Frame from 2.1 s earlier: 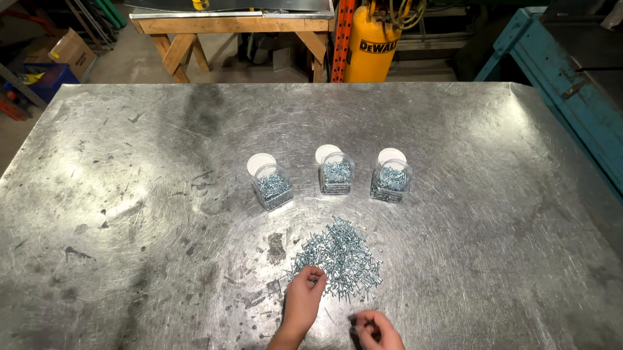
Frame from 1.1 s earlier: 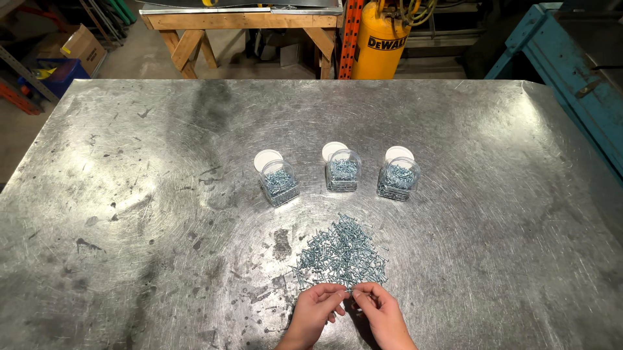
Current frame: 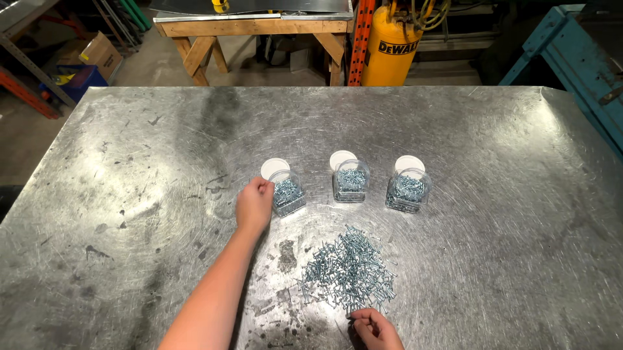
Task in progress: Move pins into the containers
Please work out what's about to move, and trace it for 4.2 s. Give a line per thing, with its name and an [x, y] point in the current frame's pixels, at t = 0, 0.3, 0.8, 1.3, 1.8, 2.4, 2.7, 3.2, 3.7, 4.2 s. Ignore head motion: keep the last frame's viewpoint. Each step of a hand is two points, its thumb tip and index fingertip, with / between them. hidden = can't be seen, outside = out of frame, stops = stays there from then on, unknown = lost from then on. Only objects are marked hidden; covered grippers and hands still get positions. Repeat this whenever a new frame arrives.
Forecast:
small silver pin: hidden hidden hidden [350, 307] [349, 309] [349, 317] [348, 316] [347, 316] [346, 318] [280, 192]
left hand: [271, 184]/[272, 193] [269, 184]/[270, 186] [282, 279]/[283, 277] [316, 332]/[315, 328] [329, 322]/[328, 326] [345, 321]/[345, 316] [344, 321]/[343, 316] [341, 321]/[341, 317] [342, 322]/[343, 319] [278, 191]/[280, 191]
right hand: [356, 322]/[349, 317] [363, 322]/[357, 316] [358, 324]/[361, 322] [353, 309]/[355, 315] [353, 311]/[357, 312] [352, 324]/[350, 313] [353, 321]/[351, 316] [354, 321]/[348, 317] [353, 317]/[350, 325] [359, 321]/[353, 313]

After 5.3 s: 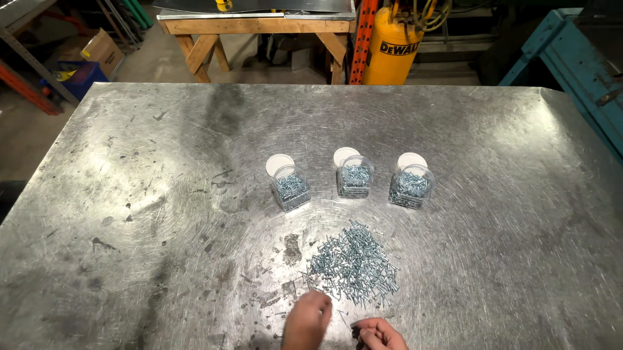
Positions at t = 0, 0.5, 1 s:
left hand: [330, 306]/[332, 307] [334, 317]/[342, 310] [351, 313]/[353, 305]
right hand: [362, 331]/[355, 326] [374, 343]/[369, 337] [365, 325]/[365, 324]

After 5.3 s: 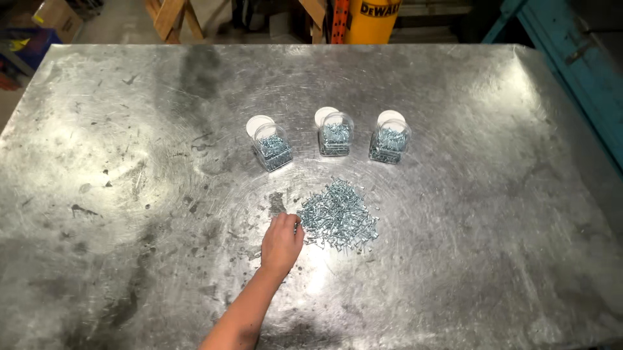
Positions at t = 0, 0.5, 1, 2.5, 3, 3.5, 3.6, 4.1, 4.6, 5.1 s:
small silver pin: hidden hidden hidden [342, 232] [341, 230] [326, 162] [327, 132] [338, 120] hidden hidden
left hand: [299, 226]/[298, 224] [319, 228]/[319, 222] [327, 219]/[327, 220] [339, 237]/[337, 229] [338, 230]/[336, 224] [330, 161]/[330, 161] [329, 133]/[331, 129] [334, 123]/[336, 122] [306, 223]/[307, 219] [319, 244]/[318, 240]

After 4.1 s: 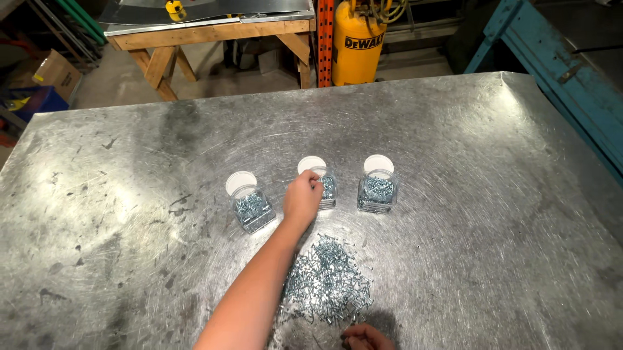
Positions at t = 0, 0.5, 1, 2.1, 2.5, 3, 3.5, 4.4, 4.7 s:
left hand: [316, 185]/[319, 182] [289, 307]/[291, 299] [311, 316]/[310, 311] [311, 319]/[307, 315] [307, 318]/[307, 311] [310, 315]/[311, 313] [309, 316]/[313, 313] [331, 325]/[332, 319] [331, 324]/[327, 314]
right hand: [349, 339]/[344, 334] [352, 341]/[346, 337] outside [346, 334]/[339, 333] [343, 333]/[335, 331] [345, 334]/[337, 331] [345, 336]/[337, 334] [340, 326]/[335, 324] [337, 333]/[332, 326]

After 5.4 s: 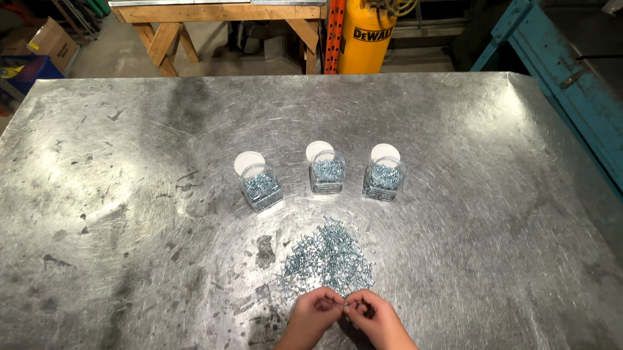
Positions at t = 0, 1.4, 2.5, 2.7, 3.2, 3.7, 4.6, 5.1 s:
small silver pin: hidden hidden [341, 310] [339, 311] [340, 306] [341, 307] [397, 174] hidden
left hand: [343, 311]/[343, 306] [314, 303]/[317, 300] [338, 310]/[341, 303] [336, 308]/[337, 310] [336, 308]/[337, 310] [337, 305]/[334, 317] unknown
right hand: [345, 310]/[344, 306] [363, 296]/[362, 292] [341, 318]/[342, 323] [340, 317]/[343, 321] [344, 312]/[342, 310] [344, 312]/[343, 312] [400, 177]/[397, 179] [400, 183]/[399, 178]

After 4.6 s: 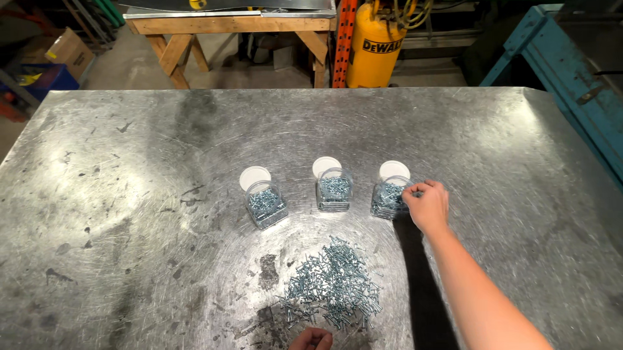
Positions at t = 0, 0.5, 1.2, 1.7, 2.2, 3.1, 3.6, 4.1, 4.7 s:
small silver pin: hidden hidden hidden [355, 320] [346, 342] [345, 343] [348, 342] [348, 339] [421, 247]
right hand: [407, 195]/[404, 197] [407, 202]/[406, 197] [357, 325]/[363, 324] [355, 322]/[358, 325] outside/[351, 346] [348, 349]/[345, 339] [351, 345]/[353, 346] [352, 346]/[351, 341] [419, 250]/[416, 253]

